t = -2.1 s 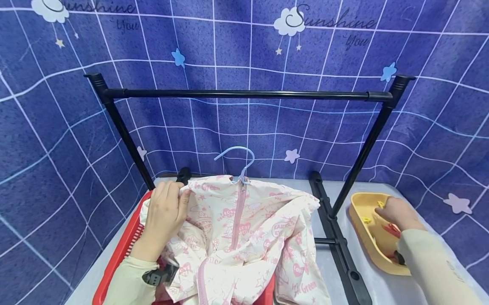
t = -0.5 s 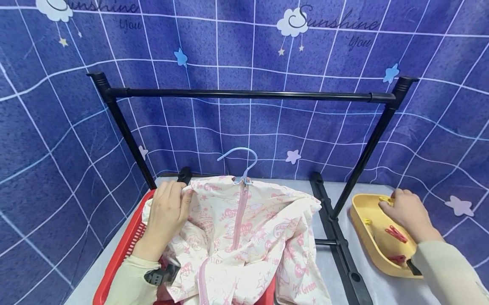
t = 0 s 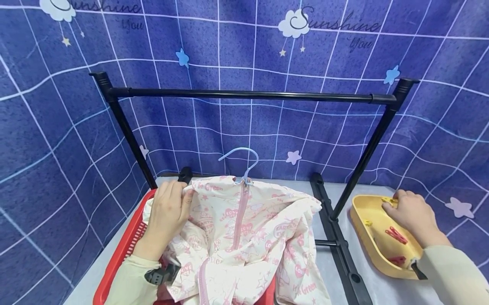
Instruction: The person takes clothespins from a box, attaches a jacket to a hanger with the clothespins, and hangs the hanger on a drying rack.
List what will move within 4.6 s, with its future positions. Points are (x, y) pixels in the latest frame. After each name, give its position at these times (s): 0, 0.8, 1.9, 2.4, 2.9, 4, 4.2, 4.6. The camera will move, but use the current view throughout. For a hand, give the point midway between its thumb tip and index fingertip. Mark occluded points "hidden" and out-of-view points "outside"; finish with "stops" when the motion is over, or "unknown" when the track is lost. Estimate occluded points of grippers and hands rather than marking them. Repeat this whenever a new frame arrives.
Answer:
yellow clothespin: (390, 202) (380, 193) (373, 190) (370, 188) (363, 188) (346, 190) (343, 190) (337, 192)
right hand: (385, 202) (374, 195) (369, 192) (366, 191) (360, 191) (345, 193) (342, 193) (337, 195)

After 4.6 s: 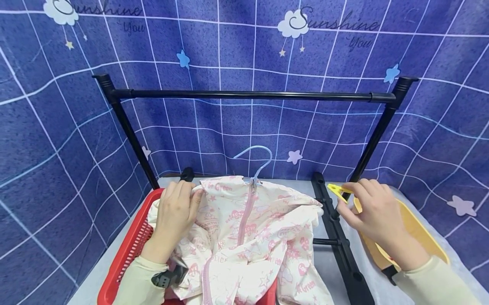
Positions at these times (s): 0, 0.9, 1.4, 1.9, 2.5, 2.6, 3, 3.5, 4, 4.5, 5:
yellow clothespin: (338, 191) (318, 196) (309, 198) (298, 200) (286, 200) (284, 200) (278, 200) (269, 200) (262, 199) (255, 199) (251, 198)
right hand: (338, 194) (319, 198) (310, 200) (299, 202) (288, 202) (286, 201) (279, 201) (272, 201) (265, 200) (258, 201) (254, 200)

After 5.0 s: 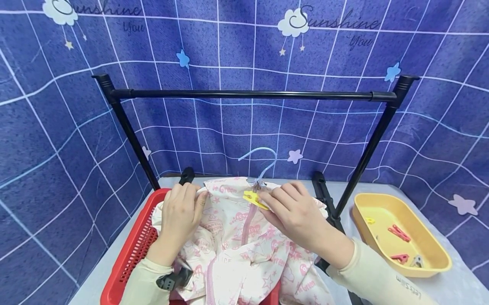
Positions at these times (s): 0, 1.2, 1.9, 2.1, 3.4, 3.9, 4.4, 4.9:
yellow clothespin: (252, 197) (243, 192) (237, 188) (235, 187) (236, 183) (235, 183) stops
light blue hanger: (261, 176) (261, 176) (261, 175) (261, 175) (277, 166) (279, 166) (278, 167) (275, 168)
right hand: (255, 200) (247, 194) (240, 190) (240, 190) (245, 190) (243, 189) (238, 190) (236, 191)

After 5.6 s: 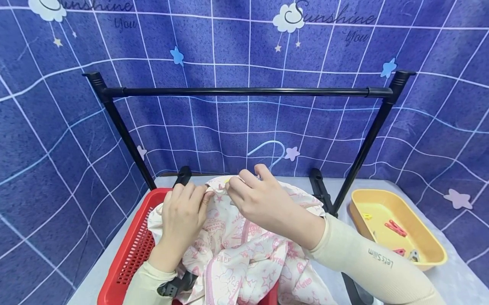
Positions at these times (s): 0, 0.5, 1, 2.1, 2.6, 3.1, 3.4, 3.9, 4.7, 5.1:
light blue hanger: (272, 166) (273, 166) (274, 165) (278, 157) (278, 156) (276, 156) (275, 157) (262, 170) (259, 174) (259, 174)
right hand: (229, 186) (224, 195) (221, 195) (225, 183) (226, 181) (232, 181) (237, 181) (250, 180) (265, 182) (276, 182)

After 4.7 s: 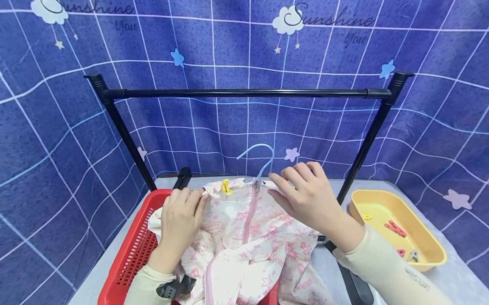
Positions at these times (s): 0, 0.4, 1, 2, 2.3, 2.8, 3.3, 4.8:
right hand: (265, 182) (276, 183) (285, 181) (299, 181) (302, 182) (308, 183) (315, 184) (332, 184)

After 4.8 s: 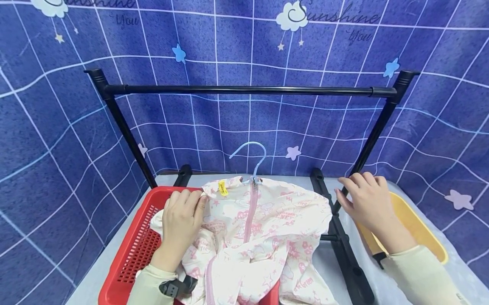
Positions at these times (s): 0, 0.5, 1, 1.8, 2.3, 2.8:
right hand: (334, 183) (341, 182) (352, 184) (363, 189) (368, 194) (370, 196)

